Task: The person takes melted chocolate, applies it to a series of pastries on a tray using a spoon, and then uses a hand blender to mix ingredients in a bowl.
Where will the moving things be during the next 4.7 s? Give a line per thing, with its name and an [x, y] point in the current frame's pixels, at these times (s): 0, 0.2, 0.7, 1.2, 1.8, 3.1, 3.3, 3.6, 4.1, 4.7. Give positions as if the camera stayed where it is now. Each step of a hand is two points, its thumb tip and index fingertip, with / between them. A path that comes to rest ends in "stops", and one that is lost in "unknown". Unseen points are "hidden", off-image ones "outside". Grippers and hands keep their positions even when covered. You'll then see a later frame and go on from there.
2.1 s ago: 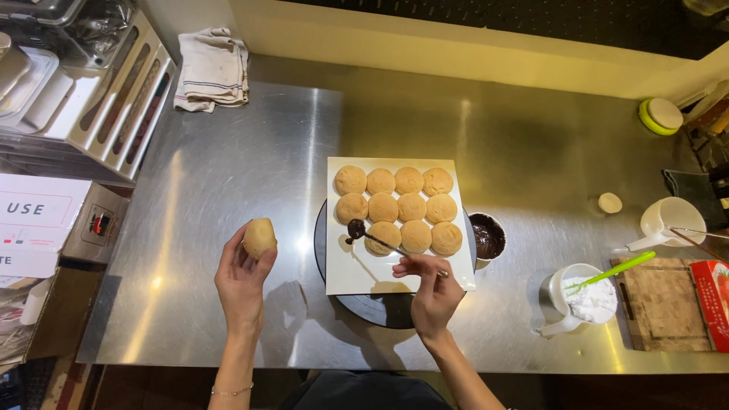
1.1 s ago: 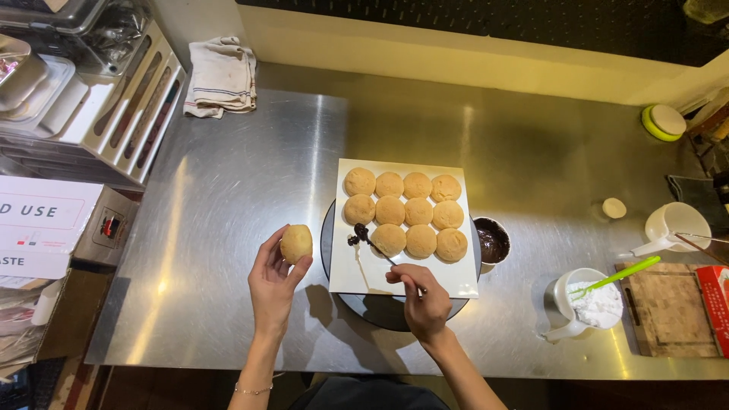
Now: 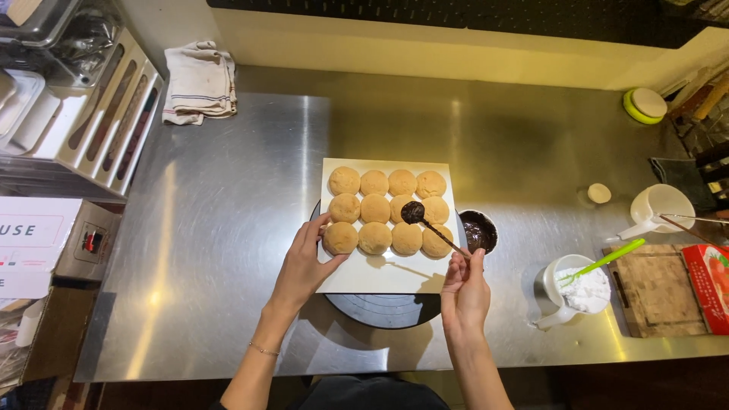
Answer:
long metal spoon: [440, 233] [460, 235] [504, 247] [491, 253] [530, 231] [404, 257] [407, 254] [416, 243] [448, 230] [503, 239]
round golden pastry: [375, 238] [375, 238] [375, 238] [373, 234] [293, 188] [300, 212] [297, 212] [286, 217] [374, 239] [376, 237]
left hand: [348, 258]/[330, 214] [348, 256]/[331, 214] [372, 259]/[361, 224] [380, 251]/[366, 221] [300, 191]/[294, 180] [314, 222]/[295, 196] [313, 225]/[292, 198] [305, 229]/[279, 200] [386, 257]/[369, 210] [381, 261]/[371, 221]
right hand: [482, 252]/[463, 250] [510, 260]/[488, 257] [530, 266]/[514, 260] [521, 259]/[502, 257] [547, 259]/[545, 256] [421, 286]/[413, 274] [434, 282]/[419, 272] [473, 256]/[453, 256] [501, 248]/[477, 246] [556, 263]/[530, 258]

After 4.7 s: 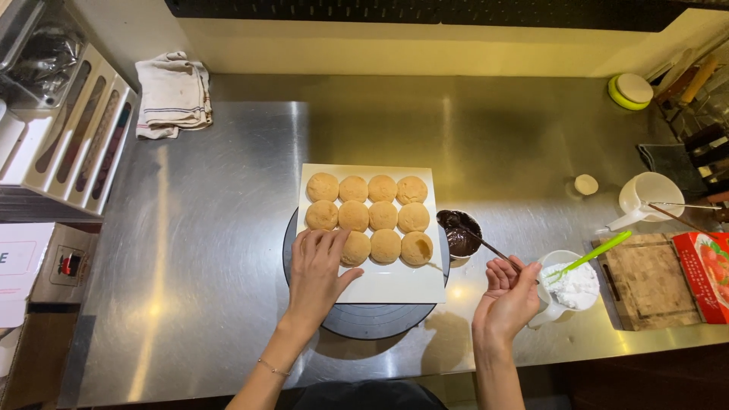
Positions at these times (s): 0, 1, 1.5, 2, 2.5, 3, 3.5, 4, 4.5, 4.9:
long metal spoon: [484, 243] [478, 255] [490, 245] [428, 265] [402, 272] [402, 271] [411, 268] [432, 248] [465, 254] [492, 254]
round golden pastry: [385, 246] [387, 244] [362, 199] [292, 220] [300, 227] [303, 229] [304, 229] [295, 232] [386, 246] [385, 243]
left hand: [361, 270]/[347, 231] [397, 261]/[379, 233] [375, 218]/[348, 184] [305, 230]/[288, 206] [313, 240]/[298, 212] [316, 243]/[301, 214] [321, 244]/[296, 209] [315, 247]/[284, 212] [395, 256]/[377, 231] [401, 267]/[382, 231]
right hand: [538, 265]/[512, 260] [506, 257]/[487, 257] [508, 271]/[504, 263] [475, 292]/[451, 284] [424, 306]/[413, 294] [426, 303]/[414, 293] [436, 303]/[423, 290] [478, 265]/[461, 264] [499, 275]/[485, 272] [526, 279]/[513, 275]

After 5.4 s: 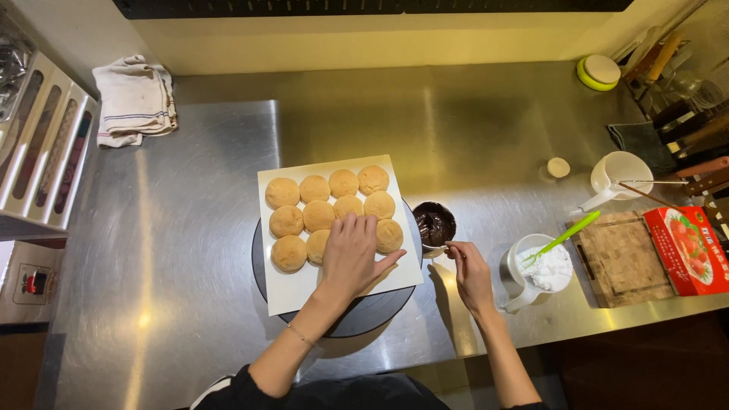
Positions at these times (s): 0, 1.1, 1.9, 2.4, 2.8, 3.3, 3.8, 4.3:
long metal spoon: [444, 245] [474, 233] [414, 266] [437, 258] [464, 234] [458, 234] stops
round golden pastry: [387, 236] [339, 209] [315, 221] [326, 220] [333, 222] [389, 248] stops
left hand: [401, 253]/[370, 229] [360, 224]/[326, 192] [334, 235]/[308, 205] [346, 237]/[315, 199] [352, 242]/[326, 197] [393, 267]/[385, 225] [383, 263]/[371, 216] [350, 223]/[340, 205]
right hand: [454, 248]/[445, 243] [514, 255]/[498, 249] [443, 297]/[431, 286] [482, 277]/[462, 276] [488, 254]/[484, 252] [467, 233]/[472, 236] [383, 264]/[406, 232] [383, 256]/[403, 225]

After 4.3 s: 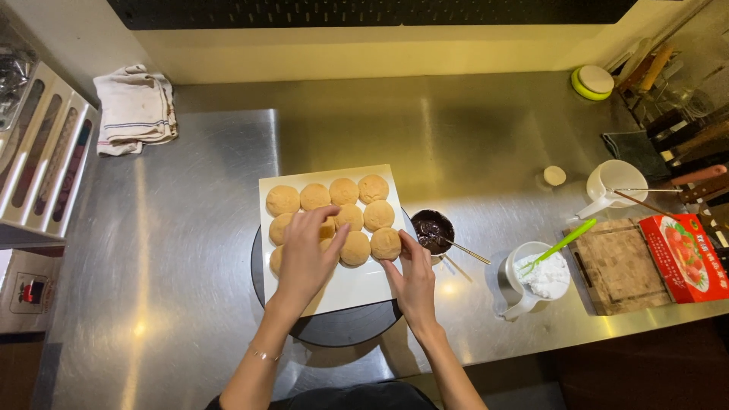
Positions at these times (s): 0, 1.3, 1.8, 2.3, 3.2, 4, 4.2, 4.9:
long metal spoon: [458, 246] [453, 241] [432, 235] [418, 241] [419, 230] [459, 240] [466, 244] [466, 244]
round golden pastry: [378, 215] [327, 187] [321, 200] [333, 202] [360, 188] [387, 219] stops
left hand: [350, 229]/[340, 212] [324, 182]/[317, 174] [324, 202]/[308, 183] [340, 205]/[324, 184] [375, 201]/[349, 175] [396, 235]/[382, 205] [392, 203]/[367, 195] [263, 217]/[266, 213]
right hand: [382, 262]/[402, 232] [474, 254]/[467, 250] [472, 249]/[454, 247] [446, 264]/[434, 257] [458, 239]/[450, 238] [479, 242]/[470, 244] [472, 264]/[462, 262] [379, 210]/[400, 195]

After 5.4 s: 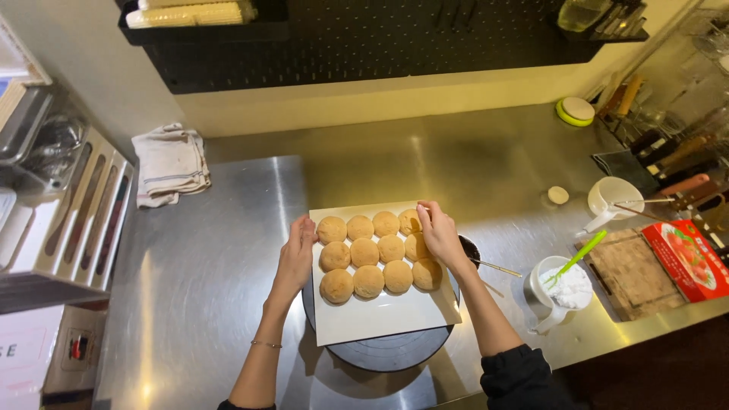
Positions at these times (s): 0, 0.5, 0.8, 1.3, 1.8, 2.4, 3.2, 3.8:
square white tray: [380, 269] [358, 264] stops
white measuring jug of cream: [560, 285] [560, 285] [560, 285] [616, 293] [608, 239] [656, 259] [656, 196] [621, 198]
green spatula: [576, 259] [576, 259] [576, 259] [650, 272] [690, 273] [711, 247] outside [681, 237]
left hand: [307, 220]/[310, 220] [267, 239]/[282, 234] [499, 320]/[468, 295] [623, 324]/[595, 312] [613, 282]/[590, 292] [646, 288]/[622, 281] [664, 226]/[649, 249] [634, 240]/[622, 259]
right hand: [420, 206]/[418, 203] [517, 251]/[514, 239] [579, 248]/[568, 236] [655, 256]/[651, 261] [695, 289]/[708, 287] [723, 256]/[703, 234] outside outside/[703, 271]

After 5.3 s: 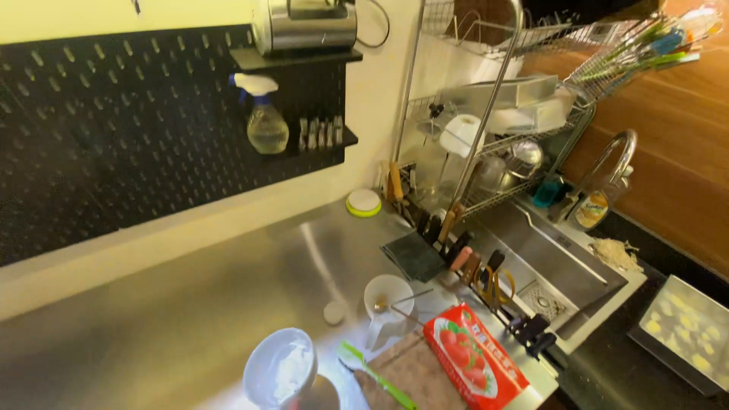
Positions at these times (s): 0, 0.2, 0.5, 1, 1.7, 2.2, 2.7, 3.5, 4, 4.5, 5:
metal beater: hidden hidden hidden [710, 17] [601, 116] hidden hidden [521, 232] [466, 282] [271, 303] [271, 349]
silver and black hand mixer: [305, 25] [305, 25] [305, 25] [305, 25] [305, 25] [293, 24] [346, 44] [498, 196] [459, 201] [405, 204] [350, 264]

